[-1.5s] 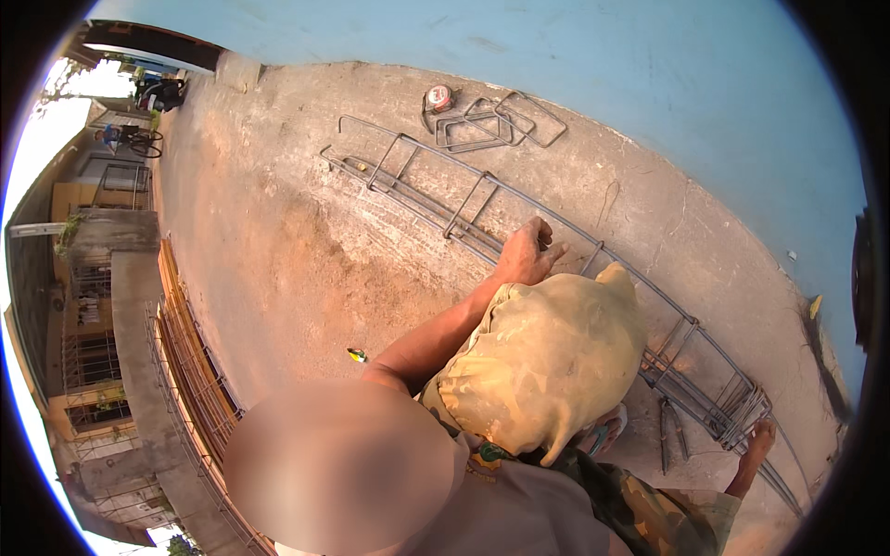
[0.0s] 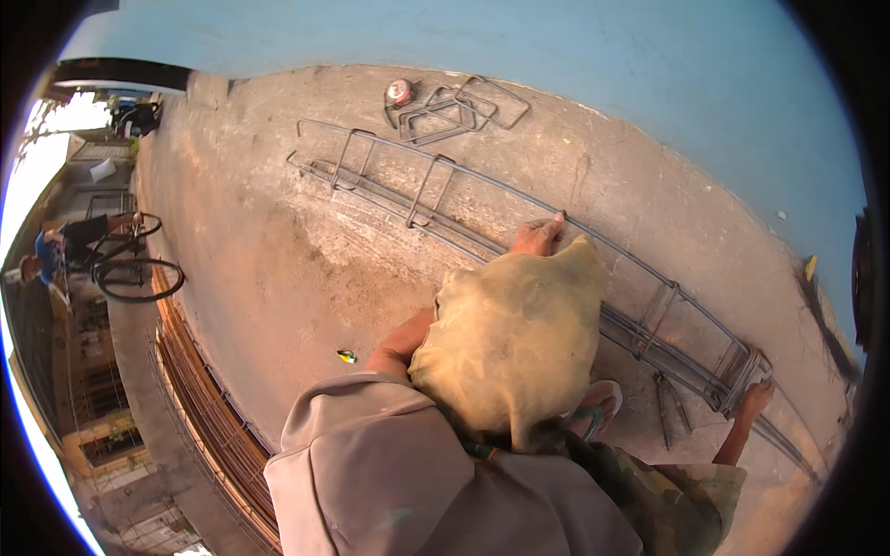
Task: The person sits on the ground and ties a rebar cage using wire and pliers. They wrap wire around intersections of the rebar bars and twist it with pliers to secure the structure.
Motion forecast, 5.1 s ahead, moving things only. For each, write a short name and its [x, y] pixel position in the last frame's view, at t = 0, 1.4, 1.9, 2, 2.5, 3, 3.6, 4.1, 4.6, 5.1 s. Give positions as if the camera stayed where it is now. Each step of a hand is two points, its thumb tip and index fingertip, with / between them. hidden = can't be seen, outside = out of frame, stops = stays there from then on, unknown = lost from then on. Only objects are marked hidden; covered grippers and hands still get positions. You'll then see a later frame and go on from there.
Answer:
long rebar cage: [626, 306] [657, 327] [639, 300] [644, 307] [644, 307] [643, 301] [640, 303] [647, 309] stops
thin piece of tie wire: hidden [701, 278] [674, 252] [674, 258] stops
square rebar stirrup: hidden [719, 342] [704, 332] [720, 346] [755, 373] [772, 387] [772, 387] [764, 387] [767, 391] [777, 396]
square rebar stirrup: hidden hidden hidden [705, 334] [705, 334] [705, 334] [689, 333] [726, 364] stops
small bunch of rebar stirrups: [737, 378] [691, 327] stops
left hand: [550, 217]/[546, 243] [699, 301]/[679, 308] [667, 263]/[650, 269] [666, 266]/[649, 272] stops
right hand: [760, 369]/[761, 368] [685, 323]/[673, 323] [716, 331]/[706, 335] [736, 348]/[730, 353] [767, 376]/[767, 378] [758, 349]/[768, 347] [701, 344]/[719, 331] [767, 396]/[773, 393] [768, 403]/[779, 397] [741, 370]/[757, 363]

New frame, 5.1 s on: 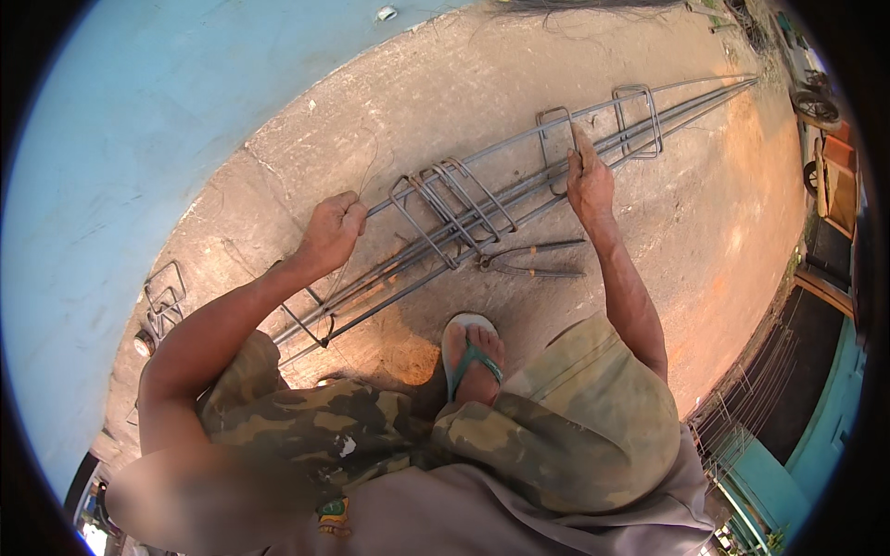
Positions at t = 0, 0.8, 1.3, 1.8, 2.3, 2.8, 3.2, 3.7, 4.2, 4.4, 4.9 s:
long rebar cage: [381, 265] [375, 263] [371, 266] [370, 267] [363, 270] stops
thin piece of tie wire: [362, 190] [368, 185] [369, 182] [370, 181] [353, 127] [363, 166] [389, 152] [412, 173] [414, 186] [427, 208] [403, 176]
square rebar stirrup: [558, 150] [607, 138] [608, 140] [616, 138] hidden hidden hidden hidden hidden hidden hidden
small bunch of rebar stirrups: [462, 206] [462, 206] [588, 153] [601, 145] stops
left hand: [360, 207]/[355, 229] [365, 201]/[359, 222] [366, 202]/[361, 222] [368, 196]/[366, 211] [359, 126]/[378, 141] [310, 89]/[338, 98] [318, 137]/[337, 124] [360, 188]/[353, 203] [410, 193]/[391, 215] [412, 211]/[400, 190] [406, 201]/[408, 169]
right hand: [573, 150]/[582, 126] [572, 139]/[582, 125] [576, 152]/[587, 137] [591, 152]/[605, 134] [408, 183]/[391, 168] [422, 200]/[408, 202] [479, 171]/[466, 166] [487, 162]/[475, 153] [442, 210]/[433, 186] [449, 227]/[448, 208] [451, 259]/[459, 244]

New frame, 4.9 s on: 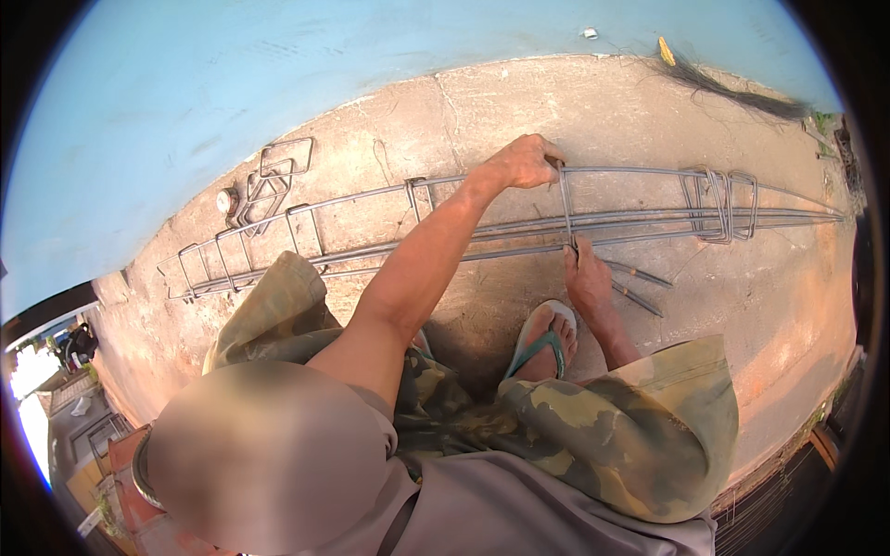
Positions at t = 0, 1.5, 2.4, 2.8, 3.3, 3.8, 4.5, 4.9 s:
thin piece of tie wire: [559, 164] [573, 171] [569, 168] [570, 172] [567, 180] [564, 178] [566, 178] [575, 183]
left hand: [556, 182]/[563, 161] [577, 167]/[569, 168] [574, 169]/[566, 175] [573, 161]/[572, 168] [564, 188]/[563, 168] [555, 182]/[558, 165] [561, 165]/[549, 141] [569, 176]/[554, 142]
right hand: [568, 251]/[578, 242] [573, 176]/[569, 180] [570, 185]/[567, 178] [573, 187]/[572, 180] [570, 187]/[564, 184] [569, 192]/[567, 191] [569, 193]/[566, 188] [583, 194]/[580, 187]

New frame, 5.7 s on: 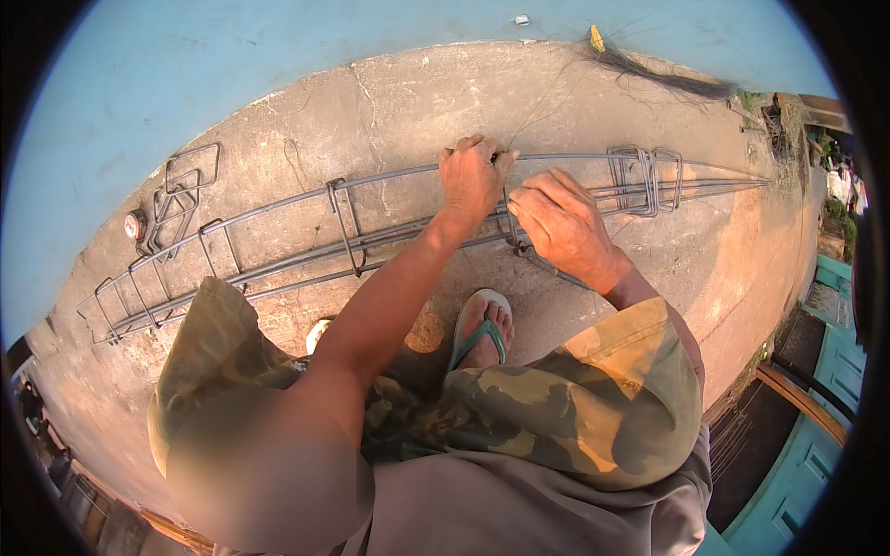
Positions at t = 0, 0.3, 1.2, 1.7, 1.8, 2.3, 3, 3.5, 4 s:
long-handled steel pliers: [553, 264] [555, 267] [561, 136] [553, 135] [558, 128] [554, 114] [555, 115] [563, 108] [565, 121]
thin piece of tie wire: [508, 156] [506, 129] [509, 154] hidden hidden hidden hidden hidden hidden
left hand: [512, 158]/[501, 156] [503, 161]/[495, 156] [501, 168]/[505, 156] [525, 165]/[524, 129] [551, 157]/[542, 122] [562, 147]/[556, 139] [584, 144]/[563, 138] [588, 142]/[566, 136] [588, 157]/[570, 141]
right hand: [514, 210]/[519, 199] [554, 285]/[566, 261] [597, 144]/[567, 125] [583, 116]/[570, 107] [586, 119]/[571, 109] [585, 98]/[566, 78] [603, 90]/[579, 72] [595, 96]/[576, 78] [612, 110]/[605, 104]

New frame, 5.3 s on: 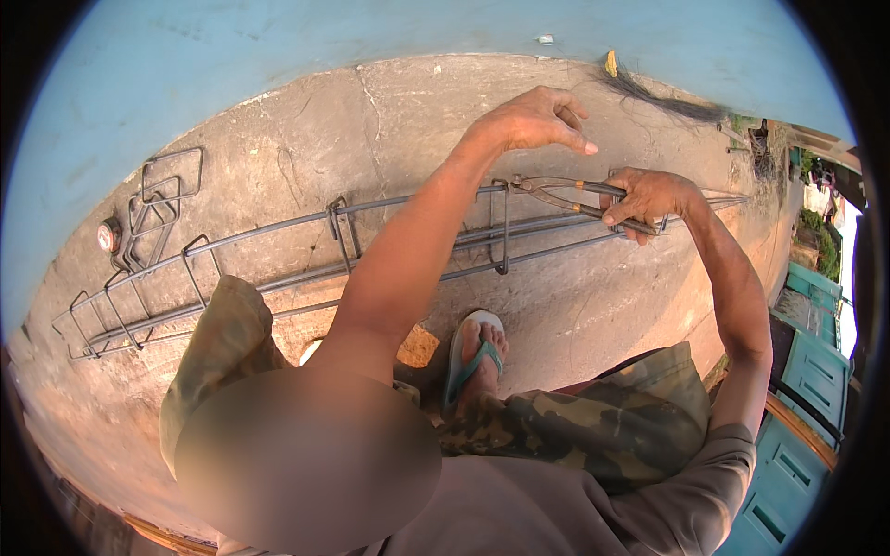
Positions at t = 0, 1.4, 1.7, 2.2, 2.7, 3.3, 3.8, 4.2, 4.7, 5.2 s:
long-handled steel pliers: [580, 196] [587, 170] [588, 168] [574, 154] [578, 145] [571, 132] [581, 147] [589, 154] [607, 216] [571, 276]
thin piece of tie wire: [556, 125] hidden hidden hidden hidden hidden hidden hidden [587, 178] [603, 265]
left hand: [588, 160]/[577, 119] [578, 190]/[585, 151] [577, 177]/[585, 132] [574, 164]/[571, 116] [576, 157]/[569, 117] [576, 150]/[566, 143] [584, 170]/[566, 158] [595, 171]/[581, 158] [598, 178]/[589, 180] [605, 266]/[594, 266]
right hand: [605, 224]/[618, 219] [623, 184]/[614, 149] [626, 157]/[614, 138] [618, 139]/[607, 122] [612, 119]/[595, 106] [609, 114]/[589, 90] [621, 138]/[609, 128] [617, 161]/[622, 147] [599, 247]/[598, 264] [567, 299]/[562, 299]

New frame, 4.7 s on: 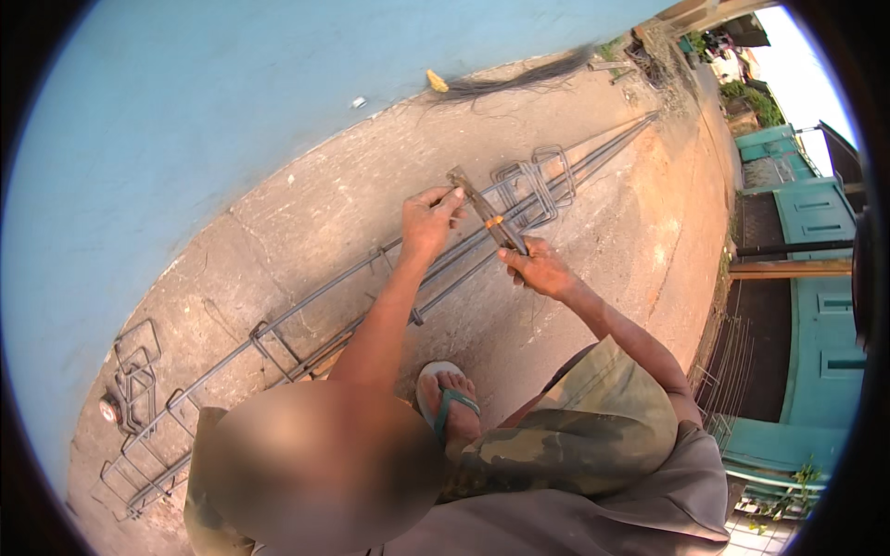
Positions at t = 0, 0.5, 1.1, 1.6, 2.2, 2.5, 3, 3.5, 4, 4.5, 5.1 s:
long-handled steel pliers: [491, 220] [501, 287] [515, 297] stops
thin piece of tie wire: [453, 197] [511, 265] [485, 242] [423, 311] [418, 308] [420, 307] [419, 313] [419, 310] [415, 317] [414, 314] [414, 309]
left hand: [461, 192]/[458, 198] [514, 265]/[503, 271] [495, 233]/[483, 239] [422, 317]/[405, 311] [417, 314]/[402, 284] [419, 313]/[415, 297] [420, 312]/[420, 298] [419, 315]/[419, 307] [413, 326]/[399, 314] [408, 311]/[391, 301] [398, 298]/[387, 292]
right hand: [499, 251]/[512, 265] [510, 309]/[510, 311] [501, 261]/[486, 256] [446, 312]/[438, 306] [423, 301]/[416, 300] [423, 302]/[417, 302] [417, 317]/[413, 312] [416, 315]/[413, 308] [418, 317]/[421, 315] stops

